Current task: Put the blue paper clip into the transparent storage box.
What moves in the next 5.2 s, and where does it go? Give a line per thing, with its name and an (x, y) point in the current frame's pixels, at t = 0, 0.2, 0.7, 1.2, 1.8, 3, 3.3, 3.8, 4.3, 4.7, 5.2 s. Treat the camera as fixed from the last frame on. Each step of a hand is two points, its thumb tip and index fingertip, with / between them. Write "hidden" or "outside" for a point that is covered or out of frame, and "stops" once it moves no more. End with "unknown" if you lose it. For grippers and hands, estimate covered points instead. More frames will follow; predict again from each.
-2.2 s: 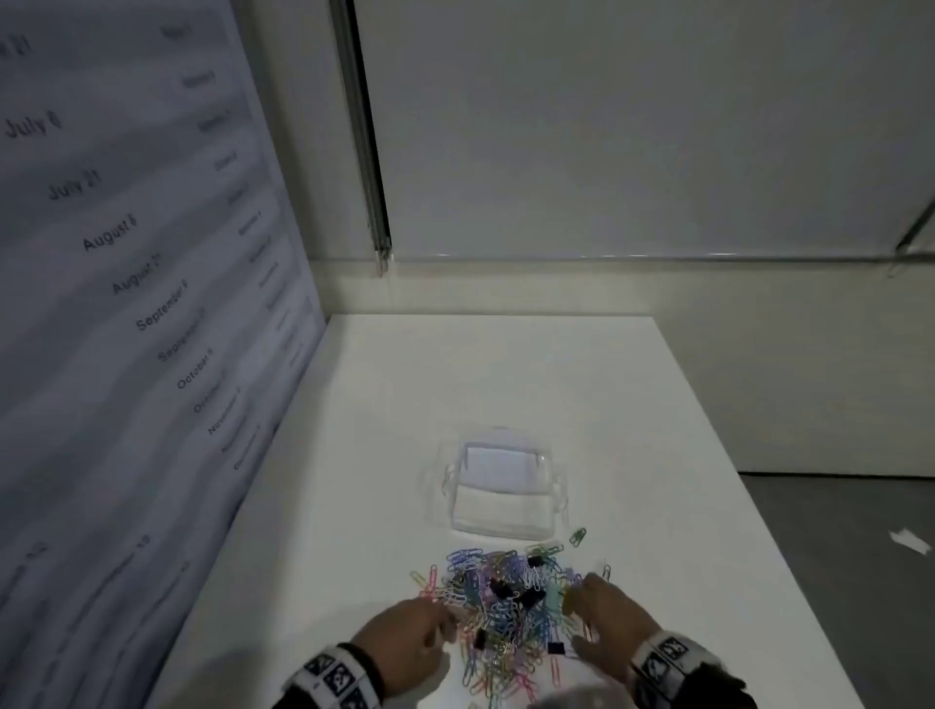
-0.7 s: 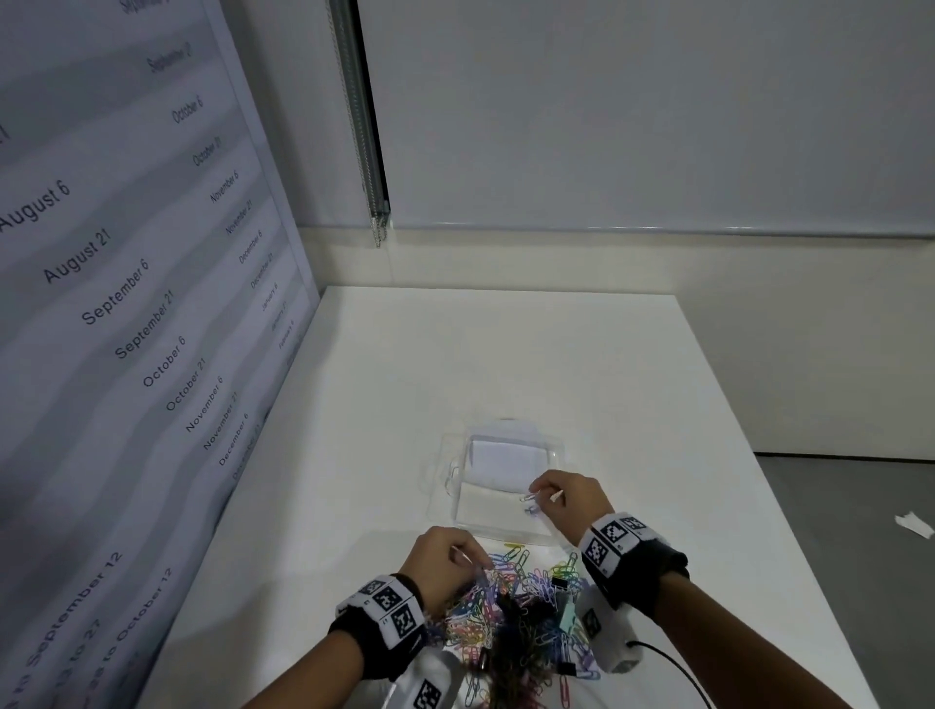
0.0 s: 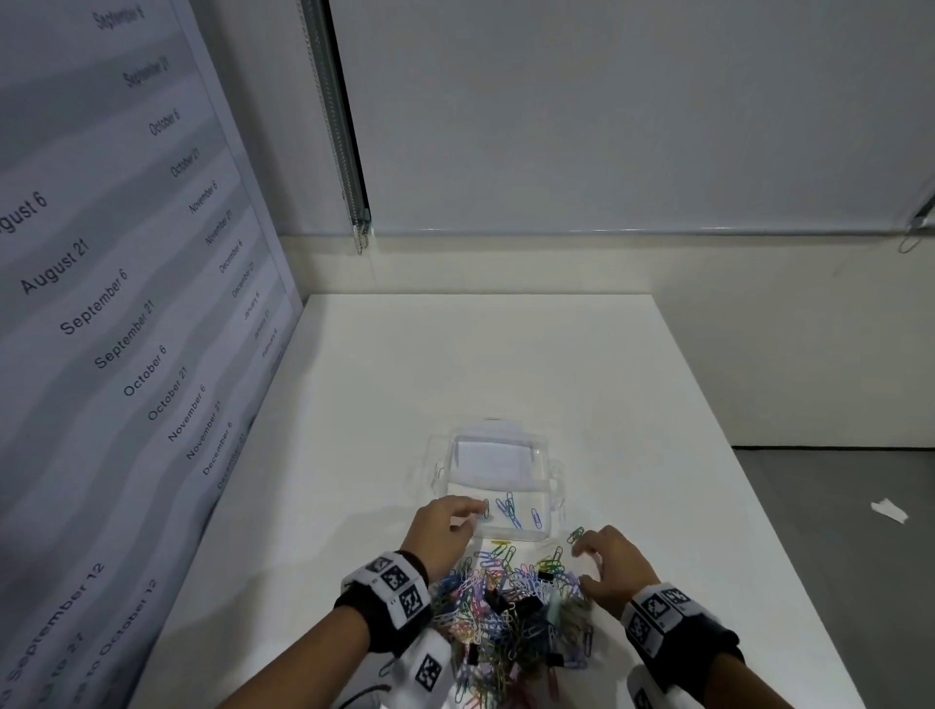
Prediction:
pink paper clips: hidden hidden hidden hidden hidden (477, 569) (477, 562) (483, 498) stops
left hand: (469, 513)/(487, 505) (477, 563)/(485, 548) (461, 585)/(476, 584) (448, 576)/(466, 577) (463, 497)/(476, 489) (457, 567)/(481, 575) (471, 567)/(475, 561) (476, 509)/(486, 496) (467, 534)/(487, 511) (484, 565)/(499, 556) (472, 580)/(484, 571)
right hand: (578, 575)/(569, 552) (564, 619)/(569, 566) (581, 598)/(566, 602) (564, 525)/(545, 530) (590, 571)/(578, 546) (563, 555)/(548, 560) (544, 494)/(531, 492) (585, 540)/(566, 539) (553, 641)/(551, 587) (572, 586)/(558, 588) (577, 553)/(564, 556)

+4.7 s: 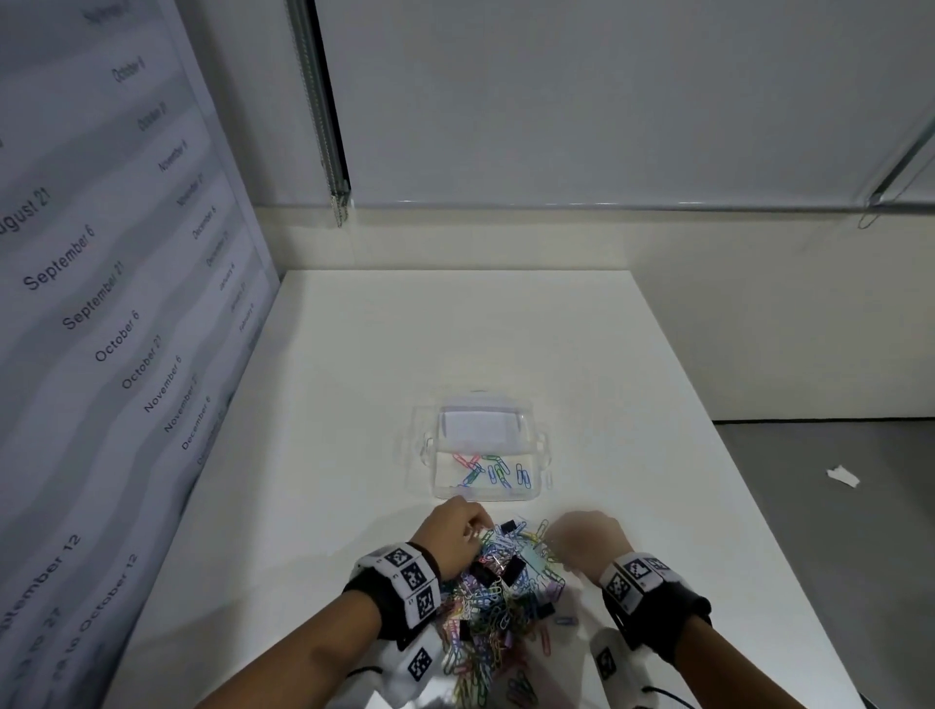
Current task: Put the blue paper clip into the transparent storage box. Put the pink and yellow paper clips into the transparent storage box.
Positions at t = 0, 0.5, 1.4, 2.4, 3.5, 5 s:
left hand: (476, 527)/(490, 518) (463, 542)/(474, 534) (457, 454)/(466, 454) (477, 543)/(480, 535) (435, 480)/(459, 466) (421, 502)/(431, 506)
right hand: (561, 543)/(548, 544) (566, 512)/(553, 514) (534, 525)/(516, 518) (530, 491)/(518, 496) (526, 481)/(507, 485) (489, 538)/(483, 557)

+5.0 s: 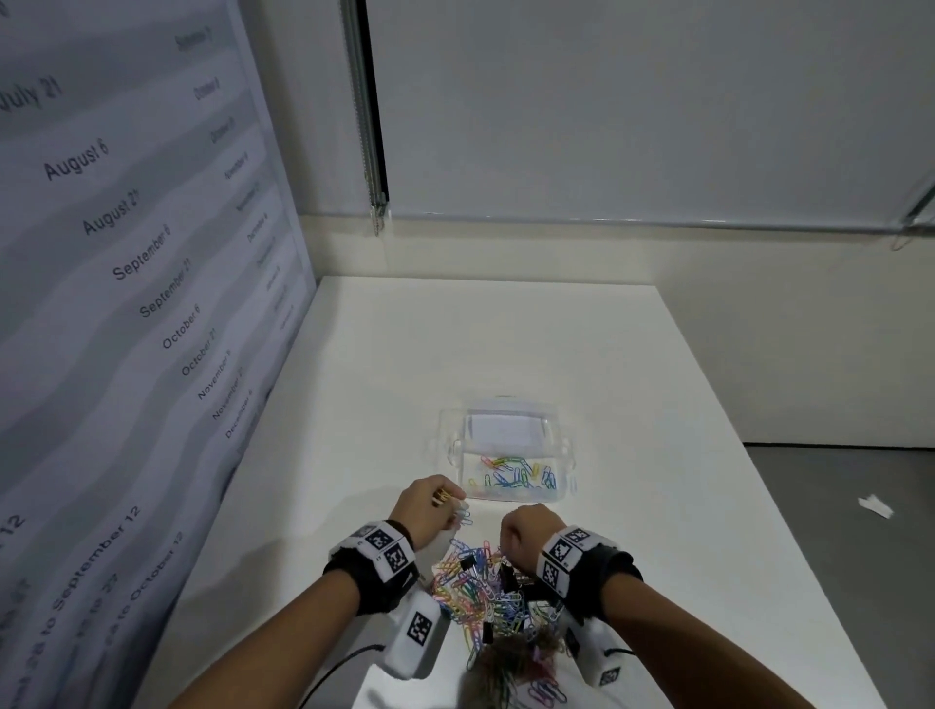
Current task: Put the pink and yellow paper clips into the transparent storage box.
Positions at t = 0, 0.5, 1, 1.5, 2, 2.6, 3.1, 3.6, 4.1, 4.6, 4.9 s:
yellow paper clips: hidden hidden hidden hidden hidden hidden hidden (445, 547) (452, 538) (474, 494) (487, 469)
left hand: (450, 499)/(459, 502) (476, 443)/(486, 451) (473, 553)/(482, 539) (468, 547)/(478, 535) (459, 543)/(476, 535) (427, 540)/(432, 520) (468, 591)/(463, 543) (446, 546)/(451, 543) (440, 533)/(454, 544) (478, 489)/(487, 492) (483, 456)/(492, 451)
right hand: (515, 537)/(508, 556) (528, 458)/(530, 479) (504, 568)/(502, 549) (507, 587)/(511, 572) (492, 557)/(474, 530) (518, 513)/(510, 518) (513, 504)/(501, 492) (469, 578)/(464, 529) (511, 520)/(494, 529) (534, 473)/(520, 468) (513, 522)/(499, 525)

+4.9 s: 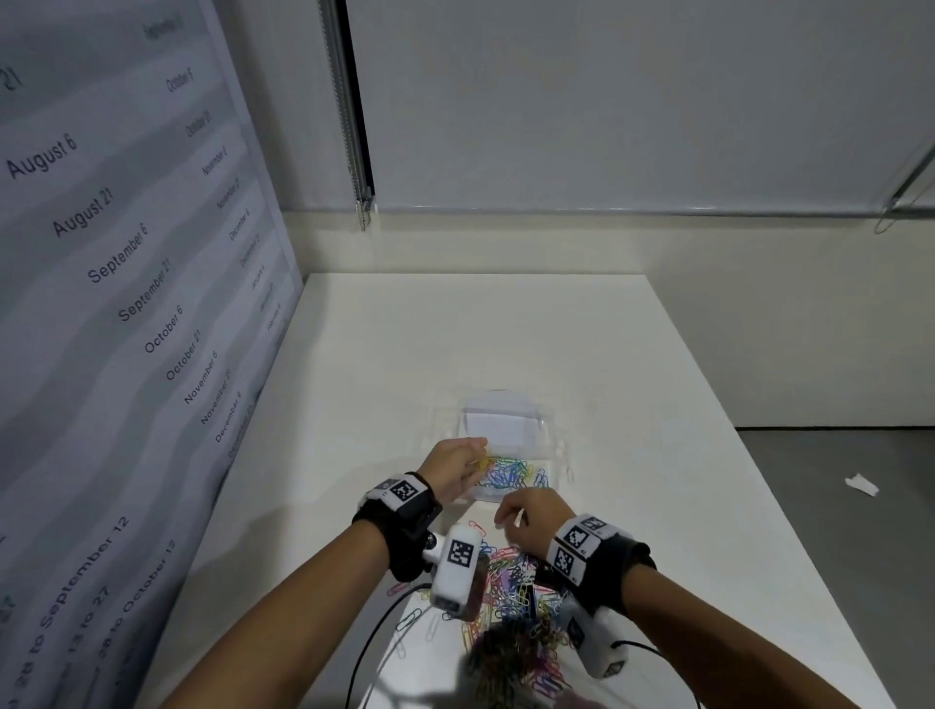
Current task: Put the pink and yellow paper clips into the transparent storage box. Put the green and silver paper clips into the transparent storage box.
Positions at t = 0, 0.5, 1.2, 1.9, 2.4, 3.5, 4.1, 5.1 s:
left hand: (479, 451)/(488, 445) (451, 586)/(447, 537) (455, 539)/(460, 544) (476, 476)/(488, 472) (465, 511)/(477, 499) (455, 535)/(464, 539) (466, 481)/(484, 474) (465, 604)/(463, 555)
right hand: (512, 517)/(497, 520) (471, 572)/(466, 538) (516, 477)/(512, 478) (527, 498)/(510, 497) (493, 563)/(487, 532) (523, 472)/(507, 468) (508, 528)/(499, 525) (497, 550)/(485, 553)

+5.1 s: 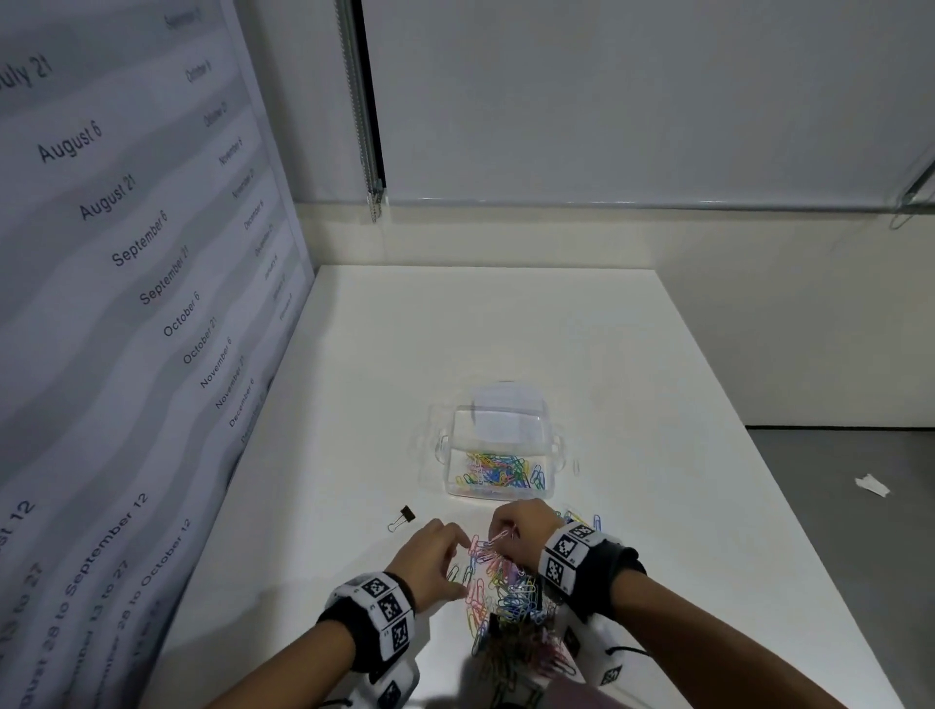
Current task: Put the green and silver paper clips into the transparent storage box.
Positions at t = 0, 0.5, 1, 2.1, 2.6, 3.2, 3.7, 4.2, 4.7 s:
purple binder clip: hidden hidden hidden hidden hidden hidden (478, 542) (476, 543) (474, 488)
left hand: (470, 588)/(469, 541) (510, 567)/(499, 521) (478, 536)/(486, 537) (468, 467)/(481, 450) (465, 491)/(490, 486) (488, 519)/(499, 504) (480, 548)/(479, 525) (467, 528)/(471, 528) (458, 487)/(477, 493)
right hand: (503, 536)/(491, 538) (527, 465)/(519, 464) (523, 540)/(503, 511) (533, 446)/(524, 441) (530, 554)/(515, 529) (540, 500)/(528, 505) (530, 473)/(513, 477) (504, 558)/(497, 544) (527, 487)/(508, 492)

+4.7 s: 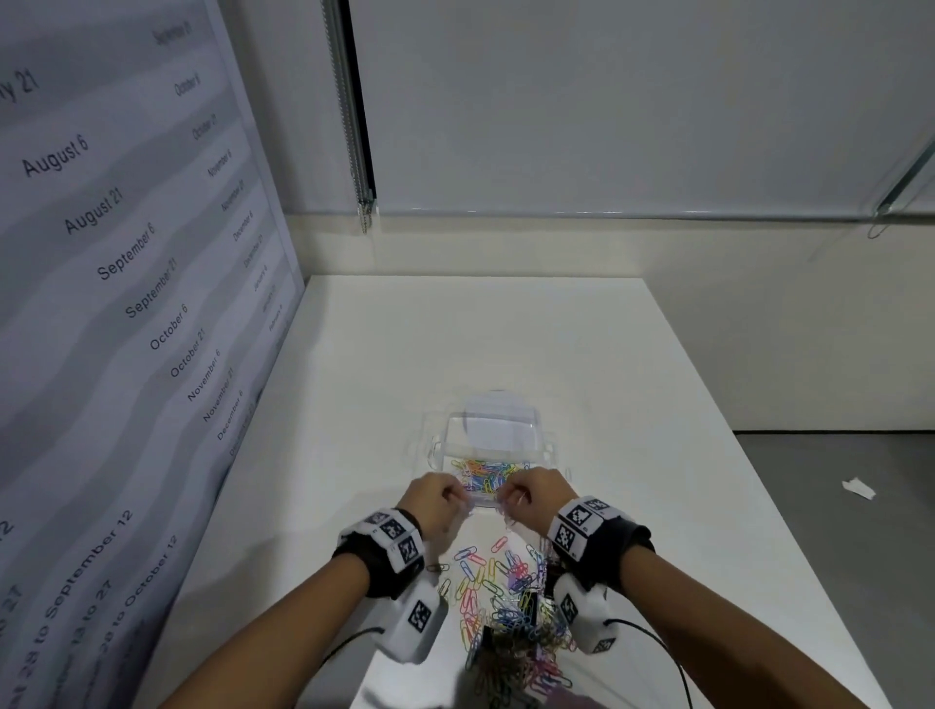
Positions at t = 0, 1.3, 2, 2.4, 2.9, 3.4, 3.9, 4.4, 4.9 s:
purple binder clip: (466, 498) (492, 472) (421, 510) (414, 522) (414, 522) (414, 522) (414, 522) hidden hidden
left hand: (450, 498)/(469, 504) (497, 486)/(494, 487) (428, 521)/(432, 507) (403, 633)/(417, 570) (467, 573)/(473, 547) (463, 562)/(468, 556) (460, 542)/(459, 543) (474, 468)/(487, 459) (460, 545)/(468, 517)
right hand: (519, 497)/(500, 502) (514, 470)/(497, 465) (516, 536)/(503, 533) (475, 588)/(469, 537) (497, 557)/(481, 569) (515, 465)/(505, 466) (530, 479)/(505, 486) (488, 588)/(475, 563) (510, 559)/(485, 543)

